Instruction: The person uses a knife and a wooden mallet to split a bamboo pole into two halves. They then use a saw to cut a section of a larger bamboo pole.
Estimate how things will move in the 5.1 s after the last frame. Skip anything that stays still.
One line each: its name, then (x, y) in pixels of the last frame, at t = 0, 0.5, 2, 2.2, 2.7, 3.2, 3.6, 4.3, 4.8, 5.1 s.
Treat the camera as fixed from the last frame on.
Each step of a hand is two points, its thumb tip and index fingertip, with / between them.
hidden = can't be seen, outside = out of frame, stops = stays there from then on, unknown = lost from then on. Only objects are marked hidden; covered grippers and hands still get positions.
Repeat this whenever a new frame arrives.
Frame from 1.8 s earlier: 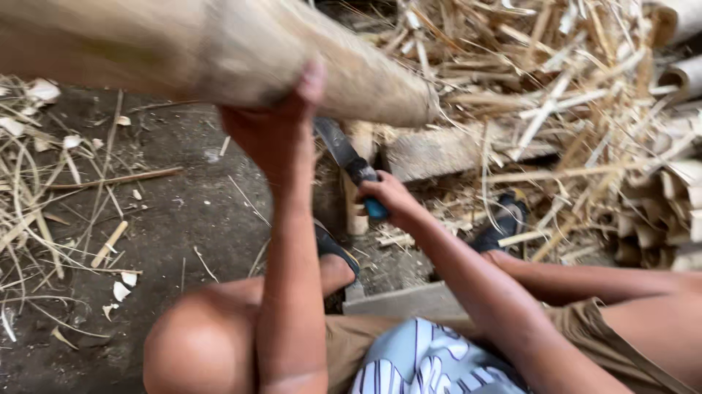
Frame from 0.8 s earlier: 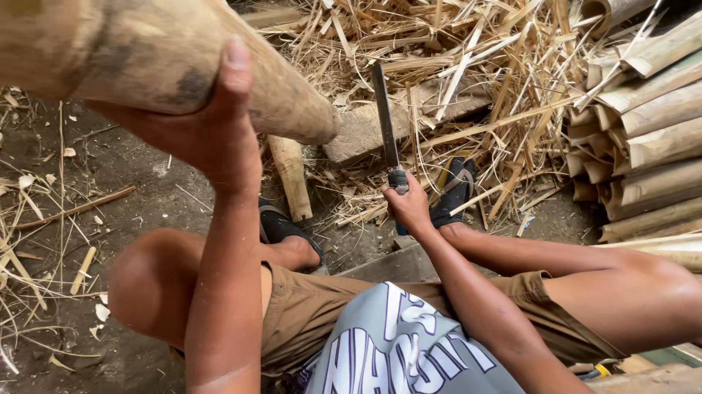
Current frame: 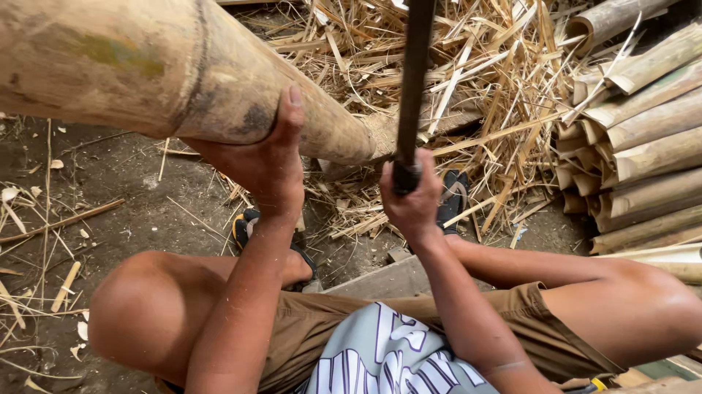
thick bamboo pole: (236, 82) (248, 85) (230, 102) (220, 104) (220, 99) (226, 97) (220, 93) (224, 90) (239, 97) (227, 104)
long knife with blue handle: (411, 104) (415, 106) (417, 105) (381, 146) (388, 142) (371, 135) (376, 147) (381, 146) (351, 127) (374, 131)
left hand: (291, 100)/(175, 97) (302, 108)/(188, 104) (281, 129)/(189, 121) (275, 126)/(185, 115) (271, 122)/(167, 117) (274, 117)/(173, 112) (271, 119)/(169, 103) (270, 107)/(176, 92) (291, 125)/(188, 100) (266, 142)/(182, 115)
right hand: (388, 170)/(400, 164) (391, 169)/(403, 165) (393, 168)/(402, 165) (380, 190)/(385, 179) (388, 186)/(390, 173) (378, 179)/(386, 172) (387, 187)/(392, 179) (379, 193)/(385, 184) (380, 192)/(383, 178) (387, 182)/(389, 176)

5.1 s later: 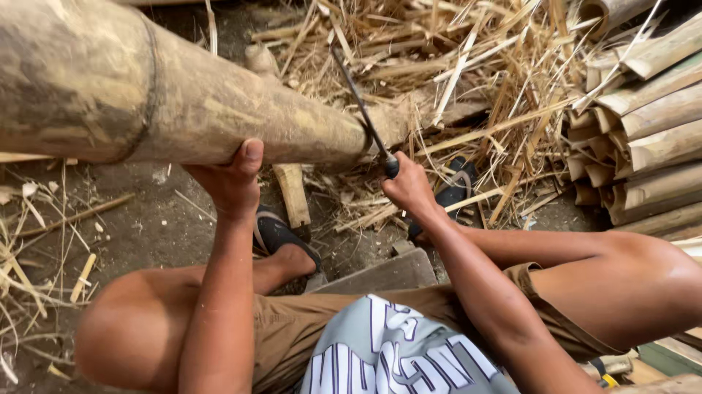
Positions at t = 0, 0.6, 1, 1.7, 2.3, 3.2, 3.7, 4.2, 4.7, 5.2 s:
thick bamboo pole: (214, 107) (205, 111) (194, 118) (191, 117) (187, 105) (206, 105) (203, 102) (202, 106) (197, 108) (190, 110)
long knife with blue handle: (370, 126) (370, 137) (368, 128) (374, 130) (381, 142) (343, 145) (357, 144) (339, 148) (310, 129) (349, 151)
left hand: (252, 143)/(173, 120) (242, 143)/(168, 130) (233, 141)/(156, 140) (225, 136)/(150, 138) (209, 131)/(161, 111) (228, 161)/(199, 96) (245, 136)/(193, 95) (244, 147)/(193, 93) (245, 135)/(192, 100) (232, 136)/(177, 95)
right hand: (384, 177)/(386, 171) (384, 186)/(386, 175) (388, 177)/(388, 168) (383, 183)/(384, 173) (389, 186)/(397, 177) (367, 190)/(366, 174) (376, 192)/(377, 176) (368, 196)/(367, 178) (359, 195)/(361, 182) (374, 191)/(374, 177)

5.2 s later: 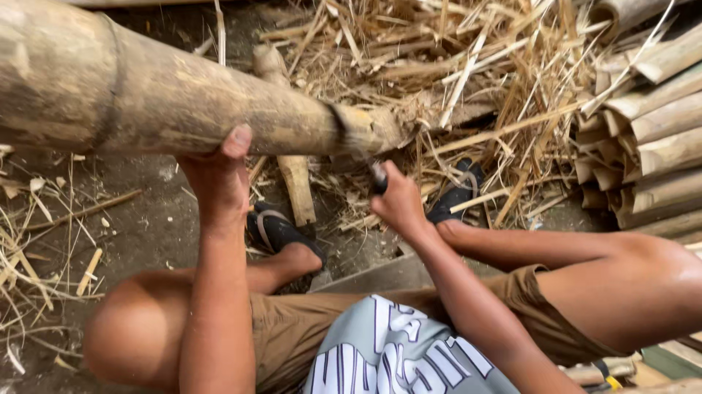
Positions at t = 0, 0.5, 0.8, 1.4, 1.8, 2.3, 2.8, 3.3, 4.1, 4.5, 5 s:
thick bamboo pole: (197, 107) (192, 108) (189, 109) (191, 99) (197, 87) (230, 69) (210, 110) (200, 106) (184, 108) (187, 109) (175, 116)
long knife with blue handle: (358, 148) (395, 137) (343, 143) (365, 133) (444, 129) (378, 142) (357, 149) (373, 133) (322, 139) (339, 137) (302, 139)
left hand: (239, 134)/(185, 91) (231, 126)/(178, 95) (230, 130)/(168, 101) (232, 120)/(156, 97) (230, 138)/(191, 79) (259, 133)/(232, 66) (233, 148)/(190, 99) (223, 137)/(167, 92) (200, 130)/(139, 101) (209, 135)/(155, 102) (199, 129)/(134, 125)
right hand: (382, 188)/(382, 174) (405, 183)/(407, 174) (371, 190)/(375, 179) (391, 192)/(396, 180) (422, 168)/(427, 166) (391, 194)/(397, 179) (375, 197)/(375, 180) (380, 190)/(381, 179) (373, 206)/(373, 188) (379, 198)/(379, 185) (360, 199)/(362, 183)

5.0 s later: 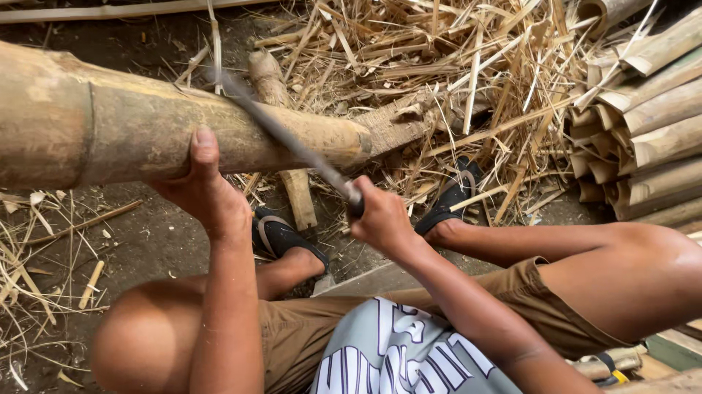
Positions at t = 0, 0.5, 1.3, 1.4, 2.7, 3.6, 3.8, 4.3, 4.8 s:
thick bamboo pole: (181, 131) (184, 134) (176, 138) (176, 138) (200, 93) (206, 110) (196, 111) (199, 109) (199, 105)
long knife with blue handle: (302, 150) (370, 160) (309, 153) (374, 158) (312, 146) (335, 159) (375, 153) (376, 143) (366, 143)
left hand: (205, 143)/(142, 142) (209, 140)/(130, 147) (197, 132)/(116, 153) (196, 129)/(121, 156) (215, 148)/(179, 81) (217, 145)/(170, 89) (216, 142)/(167, 87) (218, 139)/(174, 93) (219, 127)/(165, 96)
right hand: (361, 206)/(361, 190) (384, 195)/(385, 179) (362, 204)/(364, 192) (380, 193)/(381, 182) (349, 212)/(349, 194) (358, 210)/(362, 200) (377, 194)/(380, 181) (379, 195)/(381, 188) (365, 193)/(371, 189)

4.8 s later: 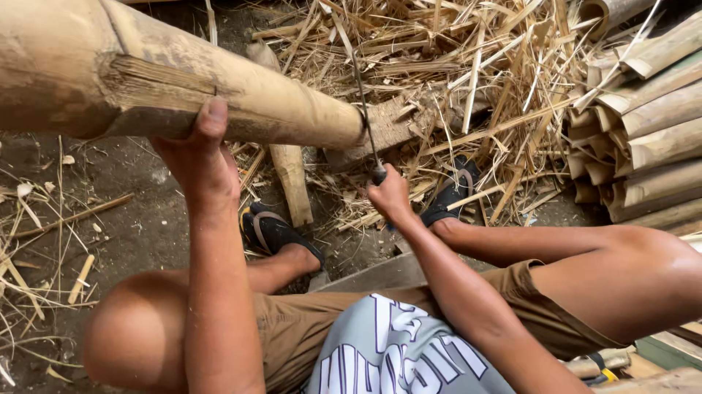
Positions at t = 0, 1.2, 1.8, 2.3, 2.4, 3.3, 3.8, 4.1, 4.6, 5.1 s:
thick bamboo pole: (197, 88) (201, 77) (175, 97) (172, 97) (175, 94) (196, 89) (170, 93) (174, 97) (182, 99) (173, 96)
long knife with blue handle: (369, 131) (378, 144) (338, 153) (332, 141) (364, 140) (389, 137) (367, 131) (337, 145) (370, 154) (385, 148)
left hand: (219, 111)/(161, 77) (210, 133)/(164, 64) (172, 108)/(109, 81) (174, 107)/(92, 87) (176, 102)/(86, 93) (196, 133)/(146, 70) (168, 126)/(100, 78) (172, 128)/(110, 84) (183, 144)/(141, 80) (166, 134)/(120, 74)
right hand: (366, 183)/(372, 179) (382, 183)/(390, 179) (359, 197)/(363, 189) (361, 194)/(365, 184) (365, 189)/(372, 184) (390, 188)/(394, 185) (372, 184)/(375, 179) (365, 197)/(368, 188) (372, 187)/(379, 182) (391, 181)/(394, 175)

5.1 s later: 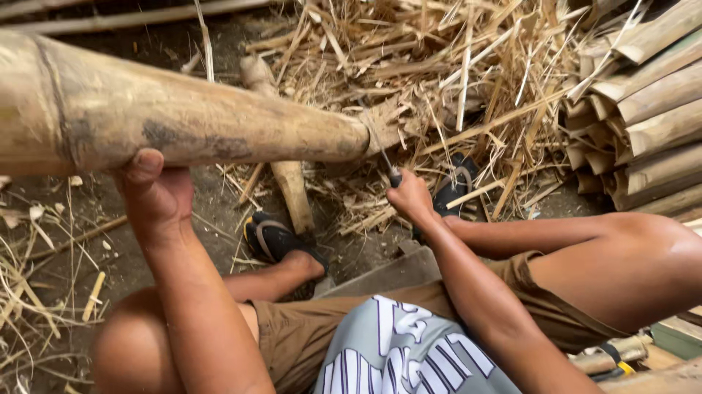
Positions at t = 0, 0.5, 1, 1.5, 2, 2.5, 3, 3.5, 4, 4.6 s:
thick bamboo pole: (165, 116) (173, 124) (169, 113) (170, 112) (166, 114) (171, 132) (295, 156) (296, 158) (291, 109) (219, 80)
long knife with blue handle: (382, 151) (380, 142) (364, 146) (335, 145) (341, 146) (381, 150) (398, 174) (392, 159) (393, 160) (381, 143)
left hand: (159, 154)/(113, 99) (175, 161)/(136, 106) (162, 124)/(108, 111) (169, 123)/(92, 117) (163, 121)/(89, 120) (114, 127)/(77, 152) (218, 164)/(245, 167) (309, 161)/(281, 135) (318, 135)/(270, 81) (260, 87)/(181, 80)
right hand: (389, 183)/(392, 177) (396, 187)/(399, 182) (383, 190)/(386, 184) (373, 200)/(377, 190) (363, 196)/(370, 186) (386, 193)/(390, 189) (382, 185)/(386, 190) (377, 194)/(382, 195) (378, 186)/(383, 185) (375, 184)/(384, 179)

